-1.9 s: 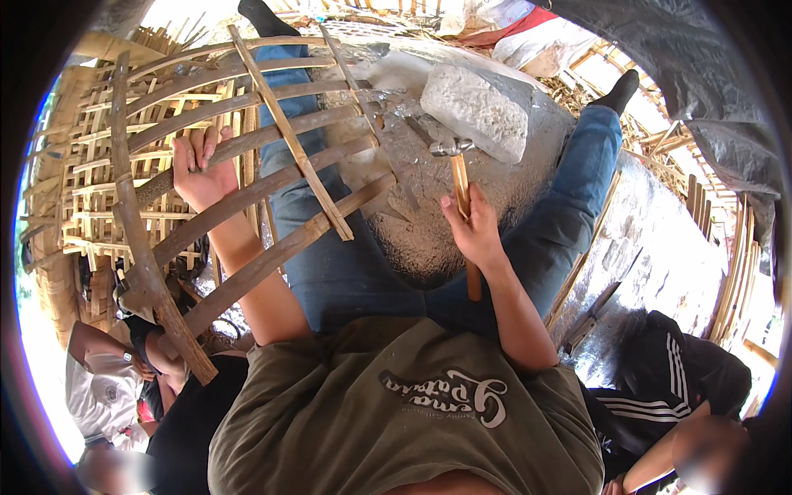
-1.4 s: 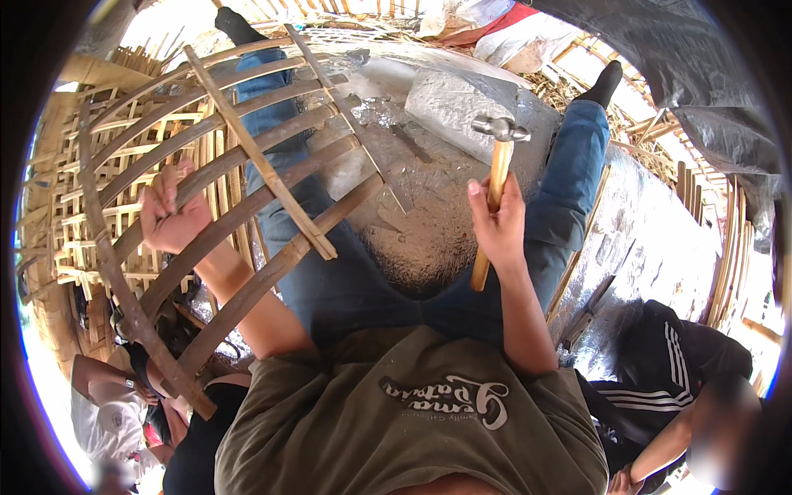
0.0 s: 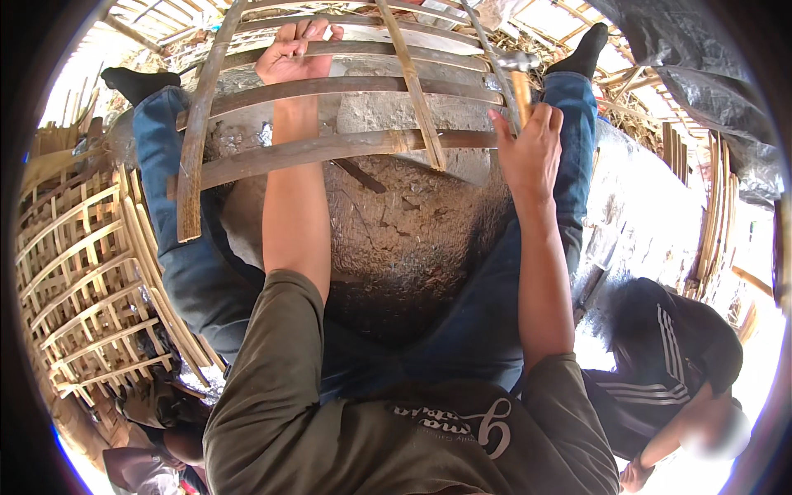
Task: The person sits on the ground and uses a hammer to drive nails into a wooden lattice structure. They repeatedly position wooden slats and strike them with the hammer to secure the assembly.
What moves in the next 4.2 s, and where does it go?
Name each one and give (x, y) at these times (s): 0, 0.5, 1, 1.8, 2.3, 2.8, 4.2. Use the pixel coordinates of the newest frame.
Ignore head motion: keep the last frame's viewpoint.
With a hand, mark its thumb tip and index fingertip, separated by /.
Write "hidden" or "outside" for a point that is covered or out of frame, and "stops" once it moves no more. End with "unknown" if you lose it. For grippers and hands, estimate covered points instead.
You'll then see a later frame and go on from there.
bamboo slat lattice panel: (403, 52) (404, 46) (402, 44) (401, 37) (398, 37) (388, 30) hidden
hammer with wooden handle: (525, 105) (499, 114) (491, 114) (491, 111) (492, 109) (518, 132) (502, 188)
left hand: (290, 41)/(281, 52) (298, 53)/(291, 43) (311, 184)/(318, 173) (373, 98)/(341, 67) (375, 96)/(335, 81) (390, 89)/(339, 66) unknown
right hand: (496, 112)/(532, 115) (491, 116)/(510, 114) (492, 115)/(503, 112) (493, 112)/(500, 108) (488, 113)/(503, 108) (507, 139)/(529, 139) (503, 199)/(512, 189)

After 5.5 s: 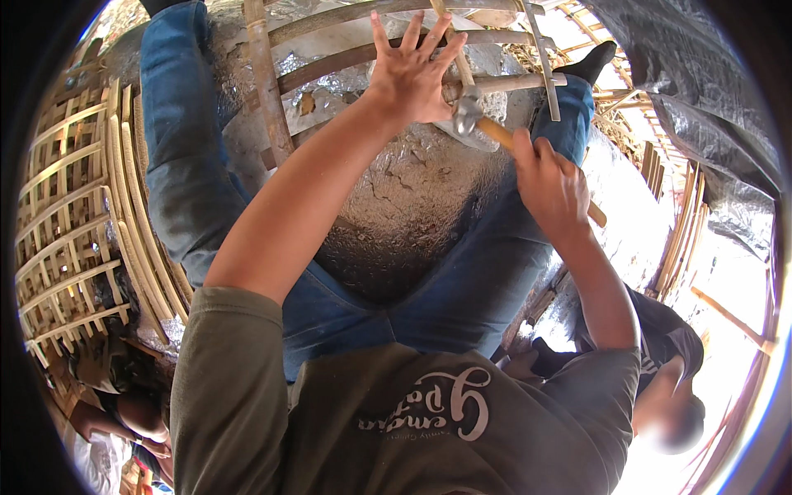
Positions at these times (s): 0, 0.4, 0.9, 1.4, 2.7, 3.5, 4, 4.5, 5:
bamboo slat lattice panel: (433, 5) (435, 6) (440, 13) (444, 25) hidden (449, 37) (433, 3) stops
hammer with wooden handle: (512, 144) (522, 145) (505, 157) (508, 140) (542, 128) (518, 130) (539, 131) (518, 112) (514, 107)
left hand: (446, 101)/(460, 37) (465, 125)/(462, 33) (449, 111)/(465, 42) (474, 108)/(467, 40) unknown
right hand: (525, 153)/(524, 137) (527, 159)/(533, 151) (502, 163)/(513, 155) (508, 152)/(522, 154) (519, 136)/(527, 140) (520, 133)/(526, 142) (511, 113)/(525, 133) (477, 104)/(510, 121) (473, 105)/(508, 117)

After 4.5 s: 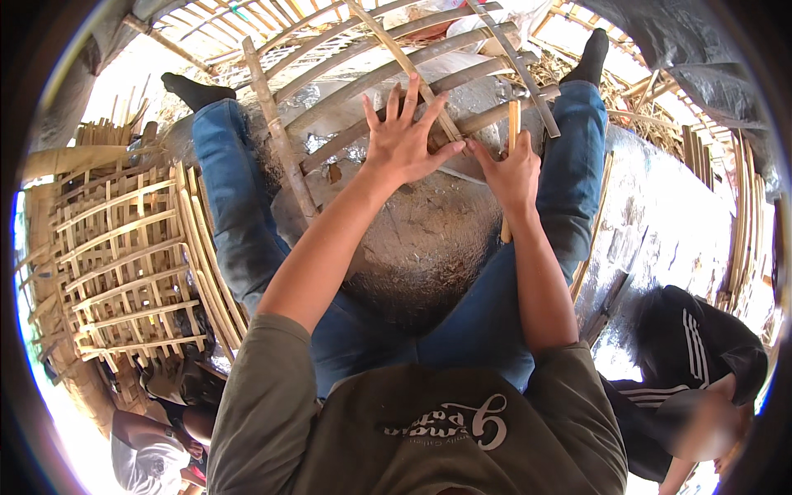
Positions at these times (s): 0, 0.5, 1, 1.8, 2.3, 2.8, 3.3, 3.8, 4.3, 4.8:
bamboo slat lattice panel: (403, 59) (403, 59) (407, 61) (396, 57) (378, 121) (413, 152) (418, 170) (400, 192) (402, 200) (399, 205)
hammer with wooden handle: (514, 139) (508, 136) (505, 135) (587, 175) (658, 264) (653, 311) (618, 284) (593, 251) stops
left hand: (460, 149)/(444, 94) (449, 129)/(431, 85) (391, 103)/(363, 108) (345, 88)/(327, 108) (298, 123)/(282, 133) (266, 167)/(243, 177) (307, 152)/(290, 154) (321, 178)/(310, 180) (327, 174)/(321, 177) (341, 185)/(329, 192)
right hand: (470, 143)/(511, 150) (468, 146)/(509, 146) (464, 148)/(508, 146) (542, 166)/(571, 181) (645, 262)/(639, 266) (648, 314)/(647, 304) (612, 287)/(609, 293) (586, 252)/(594, 253) stops

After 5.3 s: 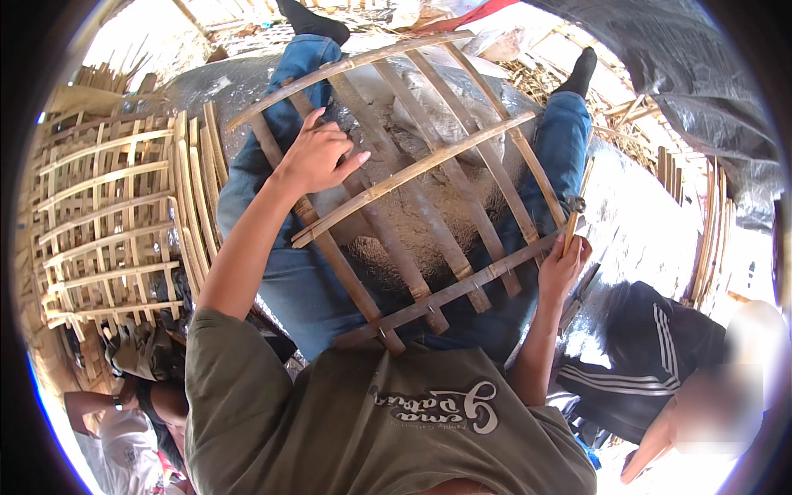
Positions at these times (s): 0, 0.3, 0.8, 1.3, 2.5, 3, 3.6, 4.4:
bamboo slat lattice panel: (413, 171) (413, 171) (414, 159) (354, 40) (329, 141) (319, 144) (324, 135) (306, 94)
hammer with wooden handle: (569, 235) (567, 237) (565, 227) (592, 214) (450, 193) (483, 192) (536, 210) (550, 218)
left hand: (364, 153)/(339, 160) (364, 153)/(333, 161) (350, 147)/(328, 155) (303, 34)/(286, 46) (262, 104)/(257, 104) (406, 78)/(384, 52) (401, 74)/(386, 73) (405, 93)/(394, 69)
right hand: (562, 237)/(568, 237) (560, 237)/(566, 238) (561, 231)/(567, 231) (585, 215)/(591, 216) (448, 200)/(451, 200) (479, 198)/(479, 192) (543, 200)/(526, 199) (570, 207)/(555, 199)

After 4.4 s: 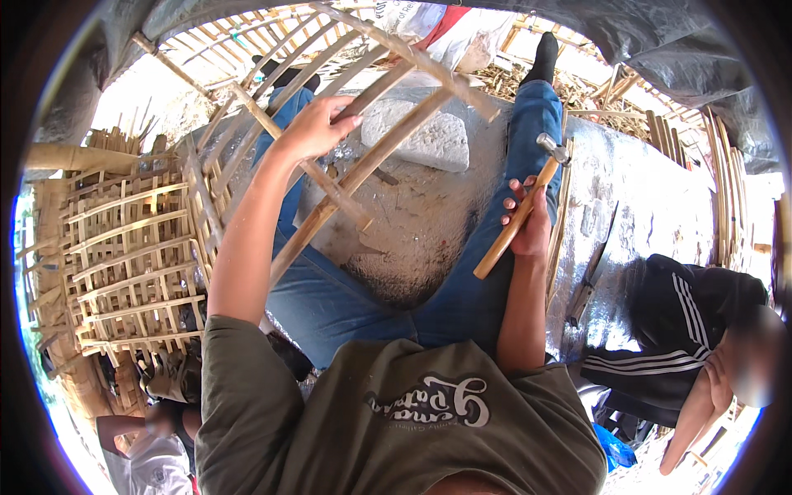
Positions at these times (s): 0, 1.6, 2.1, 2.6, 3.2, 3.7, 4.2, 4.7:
bamboo slat lattice panel: (282, 139) (318, 110) (316, 115) (313, 122) (313, 122) (305, 121) (298, 114) (298, 119)
hammer with wooden handle: (527, 203) (530, 202) (526, 199) (524, 198) (518, 199) (517, 197) stops
left hand: (360, 120)/(352, 102) (371, 168)/(380, 153) (377, 165)/(387, 153) (403, 126)/(379, 157) (389, 130)/(380, 149) (380, 124)/(376, 140) (375, 110)/(370, 129) (372, 109)/(367, 127)
right hand: (544, 187)/(528, 184) (542, 187)/(528, 182) (538, 184)/(523, 179) (534, 183)/(520, 180) (529, 182)/(515, 181) (526, 180)/(510, 179) stops

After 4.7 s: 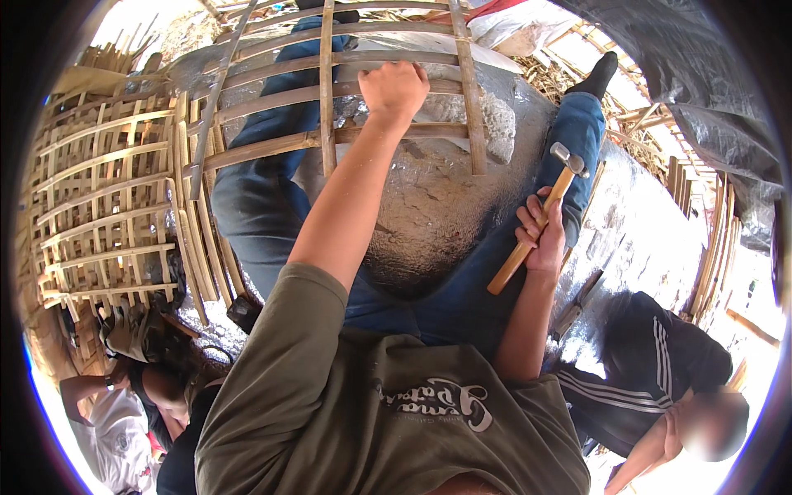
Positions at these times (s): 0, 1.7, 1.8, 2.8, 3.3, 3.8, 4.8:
bamboo slat lattice panel: (325, 57) (306, 46) (302, 48) (300, 66) (302, 68) (299, 65) (292, 72)
hammer with wooden handle: (544, 212) (542, 215) (540, 215) (539, 210) (534, 197) (525, 135) (519, 101)
left hand: (416, 68)/(404, 86) (386, 45)/(365, 36) (384, 42)/(363, 32) (408, 87)/(395, 68) (407, 86)/(395, 72) (408, 77)/(388, 74) (416, 89)/(385, 54)
right hand: (559, 199)/(543, 191) (553, 201)/(537, 195) (553, 201)/(537, 195) (550, 196)/(535, 189) (532, 185)/(523, 185) (517, 135)/(526, 137) (480, 98)/(525, 101)

